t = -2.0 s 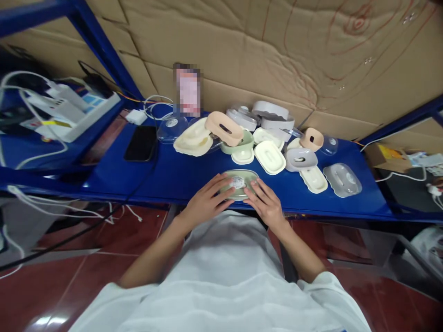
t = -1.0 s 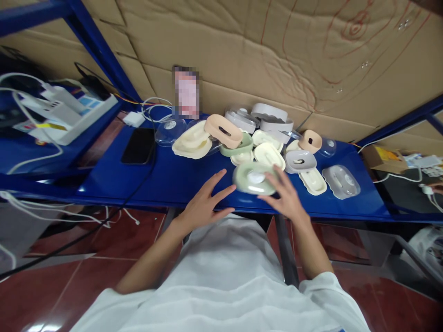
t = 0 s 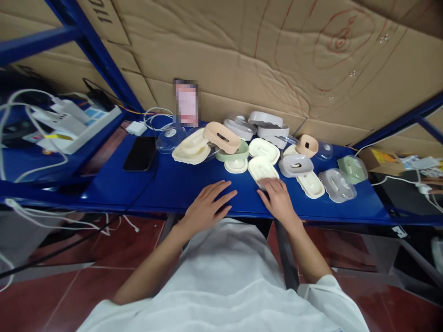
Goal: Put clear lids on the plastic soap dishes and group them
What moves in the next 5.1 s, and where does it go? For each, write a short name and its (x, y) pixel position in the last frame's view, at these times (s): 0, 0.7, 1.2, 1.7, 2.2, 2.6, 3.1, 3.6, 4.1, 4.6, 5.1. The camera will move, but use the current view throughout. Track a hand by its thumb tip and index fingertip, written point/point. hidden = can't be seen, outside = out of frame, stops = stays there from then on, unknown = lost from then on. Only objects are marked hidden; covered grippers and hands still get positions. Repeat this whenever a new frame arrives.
cream soap dish base: (263, 172) (243, 191) (234, 194) hidden hidden hidden hidden hidden hidden hidden hidden
grey slotted soap dish: (296, 165) (296, 165) (260, 177) (231, 190) (229, 190) stops
clear plastic lid: hidden hidden hidden hidden hidden (232, 151) (228, 201) (229, 192) stops
pink slotted soap dish: (222, 137) (222, 137) (222, 137) (222, 137) (216, 129) (220, 141) stops
left hand: (228, 204)/(236, 192) (228, 205)/(241, 196) (229, 206)/(232, 188) (229, 205)/(235, 193) (225, 203)/(229, 197) (226, 202)/(229, 190) (229, 206)/(230, 183) (229, 207)/(228, 180) (227, 207)/(231, 187) stops
right hand: (256, 192)/(253, 182) (257, 209)/(249, 200) (265, 193)/(260, 185) (244, 198)/(233, 190) (215, 150)/(214, 145) (244, 150)/(241, 151) (239, 218)/(237, 195) (245, 202)/(239, 180) (240, 213)/(230, 194) (239, 208)/(226, 192) (240, 210)/(227, 196)

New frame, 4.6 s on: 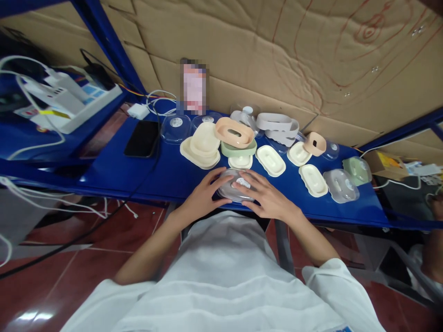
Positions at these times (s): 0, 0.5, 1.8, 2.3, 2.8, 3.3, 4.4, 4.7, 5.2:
grey slotted soap dish: (237, 186) (237, 187) (240, 187) (239, 186) (343, 186) (370, 199) (369, 203) stops
clear plastic lid: (238, 184) (237, 186) (241, 186) (241, 185) (343, 184) (370, 197) (370, 202) stops
cream soap dish base: (199, 157) (199, 157) (199, 157) (199, 157) (200, 157) (206, 179) (228, 197) hidden hidden
green slotted soap dish: (239, 149) (239, 149) (239, 149) (239, 149) (239, 149) (239, 149) (232, 183) (233, 185) (231, 189)
cream soap dish base: (205, 140) (205, 140) (205, 140) (205, 140) (205, 140) (207, 157) (207, 153) stops
left hand: (230, 200)/(234, 177) (231, 202)/(234, 179) (231, 203)/(235, 181) (232, 200)/(234, 178) (220, 184)/(216, 164) (211, 187)/(206, 187) (216, 199)/(226, 183) (219, 199)/(227, 191) (221, 201)/(226, 194)
right hand: (244, 203)/(232, 186) (245, 205)/(232, 190) (246, 207)/(236, 195) (242, 203)/(236, 188) (329, 199)/(359, 189) (352, 196)/(377, 200) (241, 200)/(232, 196) (234, 204)/(227, 195) (243, 154)/(237, 143)

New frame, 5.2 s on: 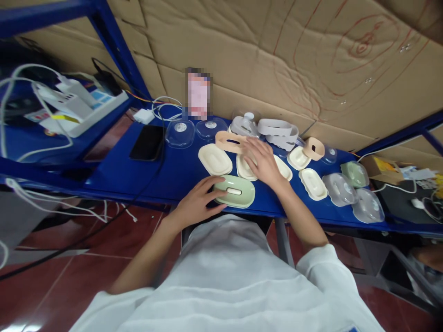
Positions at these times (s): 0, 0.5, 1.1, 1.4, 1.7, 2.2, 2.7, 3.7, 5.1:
green slotted soap dish: (234, 192) (234, 191) (230, 192) (232, 189) (230, 190) (233, 188) (236, 190) (351, 153) (346, 155)
clear plastic lid: (180, 133) (180, 133) (183, 138) (193, 151) (228, 186) (233, 186) (236, 187) (351, 151) (346, 154)
left hand: (224, 204)/(228, 197) (225, 202)/(228, 195) (223, 203)/(226, 196) (223, 202)/(221, 181) (225, 202)/(217, 171) (224, 200)/(222, 173) (225, 201)/(222, 174) (222, 193)/(225, 186) (222, 194)/(225, 187)
right hand: (245, 158)/(240, 147) (222, 151)/(215, 144) (180, 153)/(180, 137) (201, 164)/(199, 148) (238, 209)/(229, 185) (240, 206)/(229, 191) (238, 206)/(234, 187) (341, 152)/(356, 150) (328, 155)/(328, 147)

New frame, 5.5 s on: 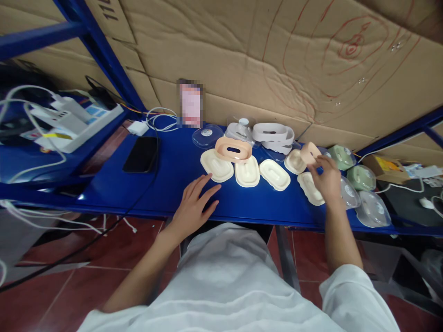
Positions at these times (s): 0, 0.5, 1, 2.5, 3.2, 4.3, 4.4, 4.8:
cream soap dish base: (217, 166) (211, 188) (224, 210) hidden hidden hidden hidden hidden
pink slotted soap dish: (311, 155) (250, 202) (228, 199) (225, 197) (225, 199) (179, 173) stops
clear plastic lid: hidden hidden hidden (244, 178) (226, 195) (178, 169) stops
cream soap dish base: (247, 172) (247, 172) (247, 172) (247, 172) (247, 172) (234, 198) (230, 198) (230, 196)
pink slotted soap dish: (233, 149) (233, 149) (233, 149) (233, 149) (233, 149) (219, 165) (225, 165) (242, 169)
left hand: (215, 199)/(220, 186) (220, 204)/(221, 186) (223, 214)/(227, 194) (222, 211)/(216, 179) (219, 212)/(219, 196) (226, 211)/(231, 210) (224, 211)/(227, 211) (221, 211)/(227, 206)
right hand: (309, 163)/(310, 157) (253, 219)/(256, 200) (230, 217)/(224, 202) (255, 194)/(258, 184) (237, 217)/(228, 203) (230, 180)/(228, 178) (237, 174)/(237, 175) (250, 184)/(247, 173)

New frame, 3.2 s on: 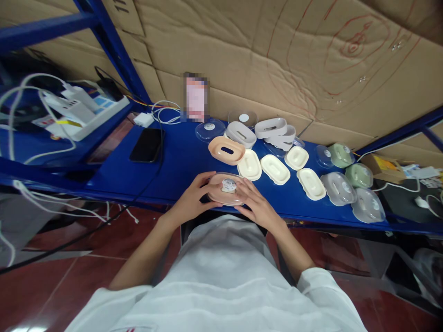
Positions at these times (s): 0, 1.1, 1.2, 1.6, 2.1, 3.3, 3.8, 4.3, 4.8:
pink slotted soap dish: (227, 190) (184, 164) (184, 164) (184, 164) (184, 164) (184, 164) (184, 164) (184, 164) (176, 154)
clear plastic lid: (228, 187) (183, 160) (183, 160) (183, 160) (183, 160) (183, 160) (183, 160) (183, 160) (174, 150)
cream soap dish base: (249, 165) (235, 190) (231, 190) (231, 188) hidden hidden hidden hidden hidden
pink slotted soap dish: (226, 150) (222, 158) (228, 157) (244, 163) (233, 185) (234, 193) (231, 187) (232, 188) (209, 168)
clear plastic lid: (210, 130) (210, 130) (210, 130) (210, 130) (210, 130) (256, 176) (233, 185) (233, 185) (209, 165)
cream soap dish base: (276, 170) (276, 170) (276, 170) (276, 170) (276, 170) (276, 170) (276, 170) (276, 170) (286, 181)
left hand: (220, 203)/(221, 188) (227, 203)/(232, 201) (226, 203)/(229, 202) (223, 202)/(228, 197) (222, 198)/(230, 193) (224, 204)/(229, 190) (225, 200)/(224, 177) (224, 201)/(226, 183) (206, 184)/(202, 165)
right hand: (237, 208)/(230, 194) (232, 174)/(230, 171) (239, 167)/(238, 169) (251, 177)/(248, 168) (241, 204)/(233, 193) (264, 192)/(261, 178) (239, 203)/(232, 190) (241, 202)/(227, 192) (278, 190)/(281, 178)

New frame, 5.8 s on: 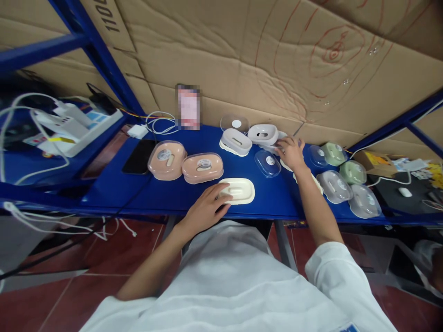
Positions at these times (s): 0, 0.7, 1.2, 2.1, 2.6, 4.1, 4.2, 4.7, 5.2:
grey slotted soap dish: (262, 134) (262, 134) (262, 134) (262, 134) (262, 157) (233, 183) (238, 184) (237, 188) (225, 182)
grey slotted soap dish: (278, 138) (236, 189) (235, 190) (232, 192) (208, 166) stops
clear plastic lid: (267, 163) (267, 163) (250, 174) (230, 190) (208, 163) stops
left hand: (227, 204)/(233, 200) (228, 205)/(234, 195) (228, 203)/(229, 182) (225, 205)/(225, 185) (213, 190)/(219, 175) (230, 198)/(234, 192) (235, 199)/(239, 191) (235, 202)/(237, 194) (225, 198)/(230, 191)
right hand: (279, 146)/(276, 143) (246, 207)/(237, 199) (256, 186)/(253, 171) (243, 202)/(233, 187) (261, 171)/(257, 165) (263, 191)/(260, 175) (256, 197)/(253, 178) (255, 164)/(248, 156) (252, 130)/(248, 128)

